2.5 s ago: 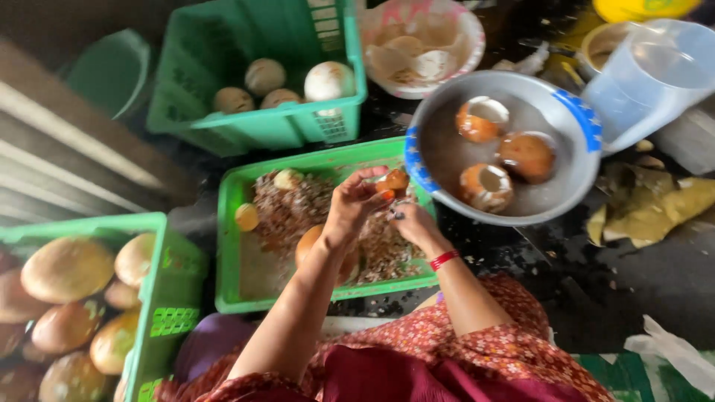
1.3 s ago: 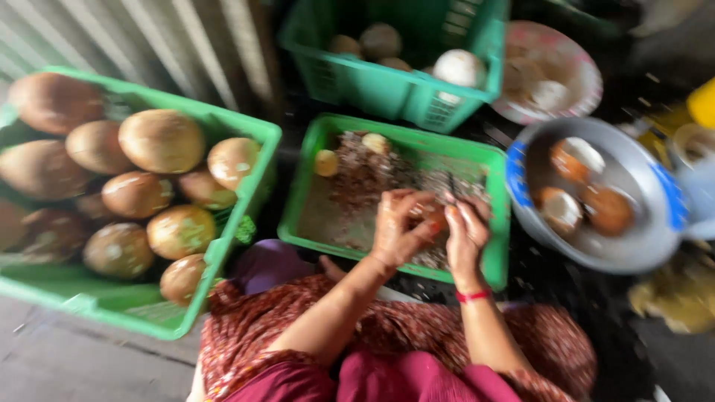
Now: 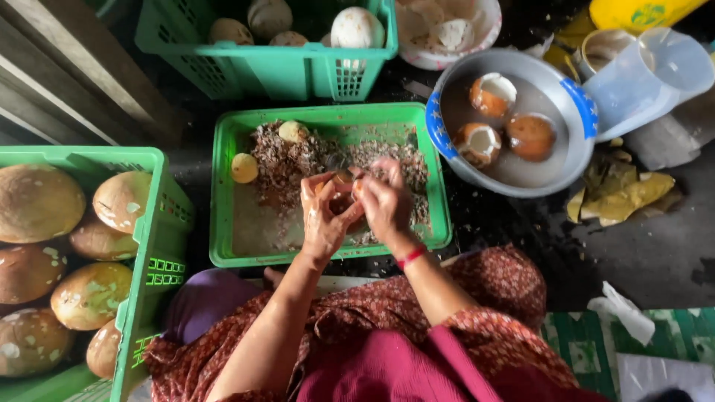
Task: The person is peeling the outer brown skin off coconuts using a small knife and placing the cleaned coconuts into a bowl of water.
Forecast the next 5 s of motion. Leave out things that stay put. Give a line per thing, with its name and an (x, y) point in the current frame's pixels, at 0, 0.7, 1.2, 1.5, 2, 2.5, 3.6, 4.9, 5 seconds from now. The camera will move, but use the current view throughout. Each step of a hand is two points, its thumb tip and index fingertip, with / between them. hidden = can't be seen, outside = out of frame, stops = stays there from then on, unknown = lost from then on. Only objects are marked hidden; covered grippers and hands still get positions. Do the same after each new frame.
small brown-skinned coconut piece: (341, 194) (342, 195) (350, 207) (348, 202) (355, 199) stops
thin black peeler: (364, 174) (385, 155) (386, 188) (376, 202) (394, 136) (377, 122) (417, 135) (368, 171) (411, 217)
left hand: (366, 205)/(350, 194) (365, 203)/(349, 193) (366, 212)/(355, 199) (372, 211)/(360, 192) (378, 216)/(361, 198) (373, 212)/(357, 200) (374, 215)/(358, 197) (367, 206)/(352, 192) (365, 207)/(350, 192)
right hand: (358, 181)/(357, 182) (357, 183)/(357, 186) (376, 183)/(363, 183) (372, 196)/(369, 195) (372, 184)/(374, 186) (368, 183)/(371, 192) (372, 184)/(368, 187) (397, 180)/(395, 179) (412, 207)/(414, 207)

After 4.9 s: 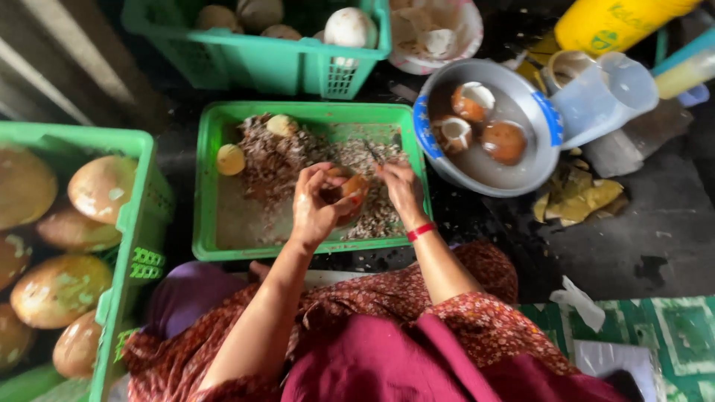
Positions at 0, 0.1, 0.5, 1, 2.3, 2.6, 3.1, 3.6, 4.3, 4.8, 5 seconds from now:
small brown-skinned coconut piece: (344, 190) (344, 191) (336, 186) (329, 187) (338, 186) (343, 189) (347, 191) (359, 188) stops
thin black peeler: (375, 157) (400, 206) (437, 237) stops
small flat-bladed knife: hidden hidden (498, 214) (552, 238) (353, 173) (361, 164) (364, 162) (359, 191) (362, 193) (366, 189) (363, 181)
left hand: (356, 198)/(341, 184) (354, 198)/(339, 184) (346, 195)/(330, 183) (346, 190)/(330, 183) (366, 191)/(361, 182) (374, 192)/(367, 175) (374, 192)/(370, 176) (370, 198)/(372, 169) (369, 197)/(375, 180) (374, 199)/(376, 186) (375, 196)/(373, 200)
right hand: (382, 175)/(379, 174) (394, 202)/(396, 202) (503, 222)/(508, 213) (549, 254)/(559, 240) (351, 181)/(359, 179) (358, 177)/(363, 182) (361, 168)/(362, 182) (363, 200)/(363, 163) (366, 202)/(371, 190) (368, 199)/(368, 191) (364, 193)/(373, 194)

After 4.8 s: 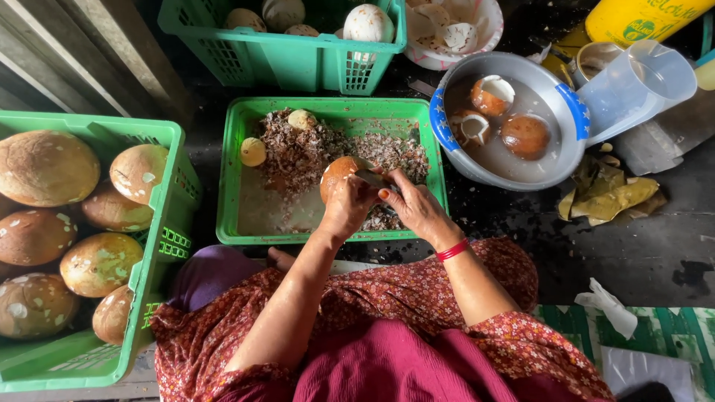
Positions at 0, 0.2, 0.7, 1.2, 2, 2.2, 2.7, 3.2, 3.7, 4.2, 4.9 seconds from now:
small brown-skinned coconut piece: (370, 186) (368, 185) (370, 181) (364, 184) (365, 181) (363, 188) (363, 188) (365, 187) (371, 180) (360, 171) (363, 185)
small flat-bladed knife: (378, 182) (376, 175) (374, 184) (371, 177) (368, 176) (373, 171) (375, 174) (376, 171) (392, 171) (363, 187) (375, 176)
left hand: (386, 192)/(389, 180) (387, 189)/(386, 193) (386, 189)/(387, 174) (382, 188)/(385, 174) (386, 188)/(388, 179) (387, 188)/(387, 181) (384, 190)/(381, 175) (384, 187)/(380, 171) (376, 180)/(377, 166) (362, 183)/(364, 153) (367, 186)/(366, 172)
right hand: (379, 191)/(381, 185) (377, 186)/(386, 189) (374, 194)/(378, 177) (370, 190)/(379, 186) (365, 188)/(377, 187) (366, 179)/(377, 188) (378, 186)/(378, 187) (374, 179)/(377, 189) (381, 175)/(384, 154) (363, 195)/(376, 146) (374, 178)/(374, 169)

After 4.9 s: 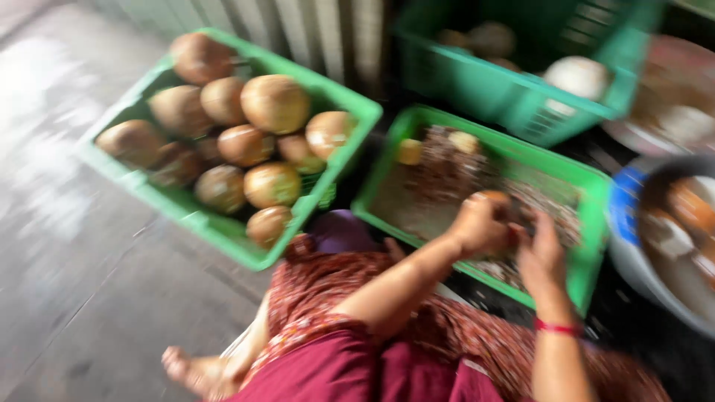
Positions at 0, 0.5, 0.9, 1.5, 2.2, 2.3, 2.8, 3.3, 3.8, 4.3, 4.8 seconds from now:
small brown-skinned coconut piece: (508, 226) (515, 208) (517, 213) (505, 221) (509, 222) (508, 221) (506, 222) (504, 221) (506, 223) (506, 225) (500, 220)
small flat-bladed knife: (525, 223) (522, 224) (519, 225) (514, 226) (544, 211) (523, 221) (514, 223) (527, 212) (516, 218) (516, 219) (516, 213)
left hand: (513, 229)/(518, 215) (522, 221)/(522, 216) (526, 222)/(524, 208) (515, 238)/(530, 218) (519, 227)/(524, 208) (518, 225)/(524, 207) (517, 224)/(523, 208) (524, 228)/(526, 214) (521, 233)/(528, 227) (523, 231)/(532, 224) (519, 224)/(524, 222)
right hand: (524, 225)/(527, 217) (533, 205)/(521, 206) (525, 214)/(534, 206) (509, 234)/(525, 212) (534, 223)/(527, 227) (521, 227)/(524, 220) (510, 230)/(519, 225) (519, 223)/(519, 232) (513, 229)/(518, 229) (509, 230)/(516, 231) (512, 219)/(520, 227)

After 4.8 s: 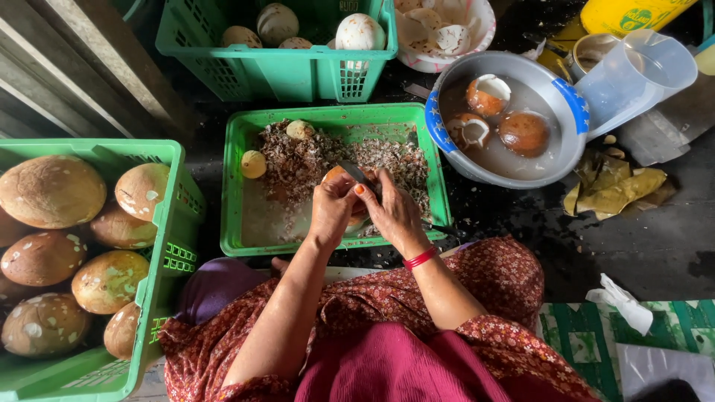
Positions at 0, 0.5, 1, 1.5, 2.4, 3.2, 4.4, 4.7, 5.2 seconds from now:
small brown-skinned coconut piece: (352, 188) (366, 185) (358, 187) (357, 186) (358, 189) (367, 185) (355, 193) (362, 191) (352, 189)
small flat-bladed knife: (357, 176) (391, 180) (362, 186) (363, 184) (363, 187) (376, 164) (364, 178) (379, 177) (358, 187)
left hand: (368, 183)/(371, 178) (359, 181)/(364, 167) (364, 185)/(370, 170) (363, 181)/(374, 181) (367, 190)/(375, 189) (369, 178)/(376, 172) (374, 196)/(375, 190) (369, 200)/(377, 182) (364, 194)/(359, 189)
right hand: (355, 185)/(370, 185) (389, 174)/(378, 164) (363, 198)/(364, 170) (360, 194)/(366, 175) (365, 199)/(370, 179) (376, 177)/(387, 181) (364, 190)/(373, 196) (374, 182)/(372, 170) (359, 199)/(364, 187)

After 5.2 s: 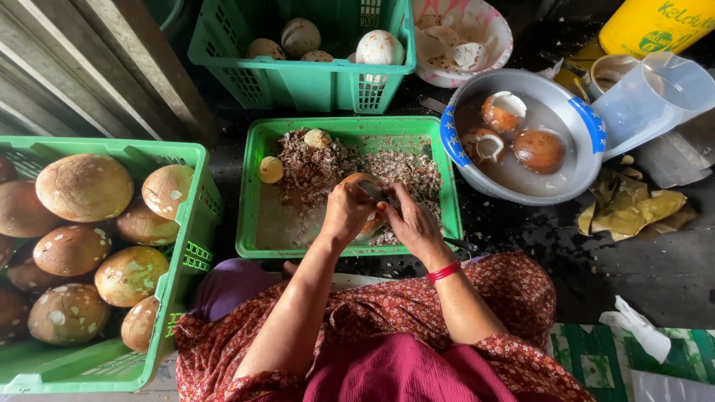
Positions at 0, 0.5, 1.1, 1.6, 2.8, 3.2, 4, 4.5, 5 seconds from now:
small brown-skinned coconut piece: (371, 195) (373, 195) (375, 201) (372, 205) (376, 201) (375, 209) (362, 205) (360, 204) (370, 210)
small flat-bladed knife: (377, 193) (388, 173) (388, 187) (386, 191) (392, 193) (386, 196) (374, 203) (372, 201) (390, 199)
left hand: (382, 201)/(378, 195) (389, 195)/(386, 192) (383, 197)/(382, 189) (383, 200)/(381, 190) (384, 199)/(383, 190) (381, 210)/(379, 195) (380, 215)/(366, 192) stops
right hand: (377, 205)/(383, 194) (389, 182)/(389, 203) (393, 191)/(390, 204) (387, 201)/(390, 201) (388, 196)/(392, 205) (386, 196)/(390, 199) (375, 211)/(381, 214) (377, 208)/(380, 214) (398, 191)/(390, 201)

